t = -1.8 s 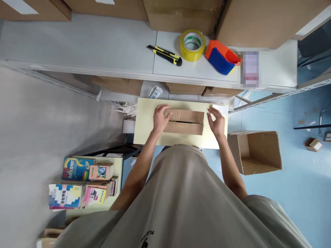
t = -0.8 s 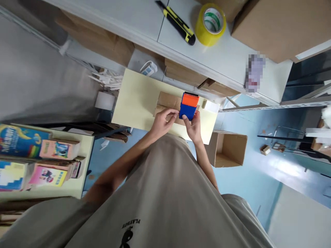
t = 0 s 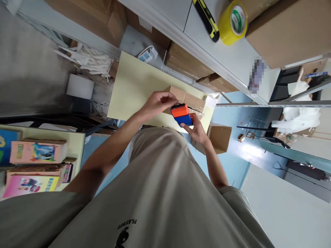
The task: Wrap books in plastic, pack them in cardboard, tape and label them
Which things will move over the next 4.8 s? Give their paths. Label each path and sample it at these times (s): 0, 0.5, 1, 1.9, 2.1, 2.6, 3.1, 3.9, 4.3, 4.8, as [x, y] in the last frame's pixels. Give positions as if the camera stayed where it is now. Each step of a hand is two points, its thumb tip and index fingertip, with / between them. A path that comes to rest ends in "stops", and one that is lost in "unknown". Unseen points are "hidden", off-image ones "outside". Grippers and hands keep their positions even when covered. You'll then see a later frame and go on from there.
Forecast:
small cardboard box: [186, 102] [186, 102] [186, 102] [180, 107] stops
orange and blue tape dispenser: [182, 115] [191, 123] [194, 105] [181, 98] [178, 99] [192, 106] [187, 106] [217, 118] [204, 116] [202, 115]
left hand: [180, 101]/[175, 102] [163, 97]/[160, 102] [160, 92]/[159, 100] [172, 104]/[168, 95] [178, 105]/[173, 98] [173, 110]/[173, 100] [169, 97]/[165, 97] [165, 94]/[163, 97] stops
right hand: [180, 123]/[186, 119] [185, 125]/[194, 125] [187, 106]/[202, 110] [173, 98]/[186, 100] [172, 99]/[184, 102] [187, 106]/[197, 108] [182, 107]/[189, 105] [218, 119]/[222, 120] [203, 116]/[206, 115] [199, 115]/[202, 117]

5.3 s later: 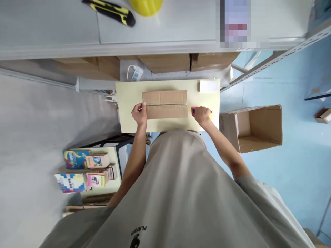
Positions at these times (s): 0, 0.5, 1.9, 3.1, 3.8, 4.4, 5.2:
small cardboard box: [165, 104] [165, 104] [167, 104] [172, 99] stops
orange and blue tape dispenser: [199, 112] [203, 55] [195, 8] stops
left hand: [143, 100]/[144, 104] [184, 68]/[187, 57] [149, 103]/[149, 105] [150, 113]/[152, 109] [189, 106]/[190, 104] [196, 107]/[197, 105] [204, 89]/[205, 86]
right hand: [195, 114]/[197, 115] [201, 69]/[208, 64] unknown

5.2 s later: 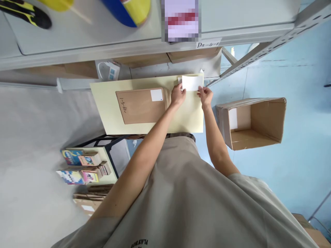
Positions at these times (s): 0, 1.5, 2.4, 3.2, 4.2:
white shipping label: [192, 83] [210, 81] [214, 91] [190, 110] [98, 140]
left hand: [185, 89]/[187, 85] [204, 95]/[203, 78] [198, 94]/[199, 80] [173, 125]/[173, 126] [111, 146]/[115, 145]
right hand: [198, 81]/[200, 90] [218, 72]/[217, 82] [224, 86]/[220, 95] [202, 101]/[198, 107] [99, 150]/[111, 145]

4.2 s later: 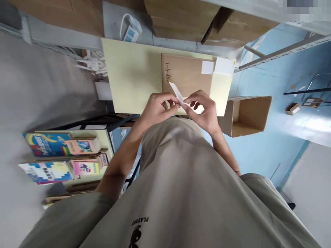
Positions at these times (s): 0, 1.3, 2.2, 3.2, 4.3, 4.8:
white shipping label: [177, 94] [155, 104] [172, 92] [186, 79] [184, 80] [183, 79]
left hand: [181, 106]/[179, 107] [82, 42]/[72, 55] [158, 83]/[157, 90] [183, 76]/[176, 77] [174, 77]/[171, 70] unknown
right hand: [180, 104]/[183, 104] [152, 105]/[157, 113] [181, 94]/[181, 97] [198, 79]/[200, 86] [198, 82]/[196, 84] [194, 83]/[193, 84]

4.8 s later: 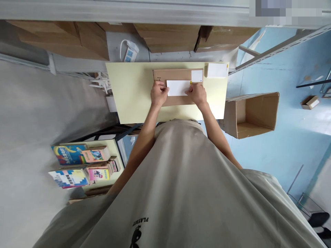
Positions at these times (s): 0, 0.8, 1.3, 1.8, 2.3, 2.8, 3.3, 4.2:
small cardboard box: [178, 87] [178, 87] [178, 87] [178, 87] [178, 87] [178, 87] [178, 87] [198, 120]
white shipping label: [178, 87] [178, 88] [179, 88] [179, 88] [178, 88] [177, 88] [173, 88] [198, 106]
right hand: [188, 91]/[188, 92] [174, 83]/[173, 85] [172, 83]/[172, 85] [171, 87]/[172, 86] [166, 86]/[172, 86] [170, 93]/[170, 90] [198, 105]/[197, 96] [217, 128]/[214, 116]

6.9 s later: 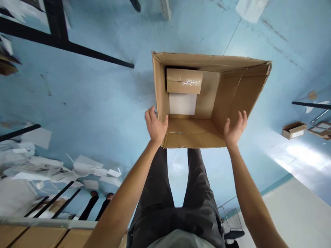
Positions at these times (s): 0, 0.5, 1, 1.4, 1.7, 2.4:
large open cardboard box: [206, 101] [189, 87] [155, 45] hidden hidden hidden
left hand: [166, 115]/[155, 105] [141, 107]/[142, 107] [98, 101]/[102, 93] outside unknown
right hand: [227, 119]/[236, 112] [224, 115]/[223, 116] [189, 99]/[193, 96] [75, 123]/[115, 114] unknown

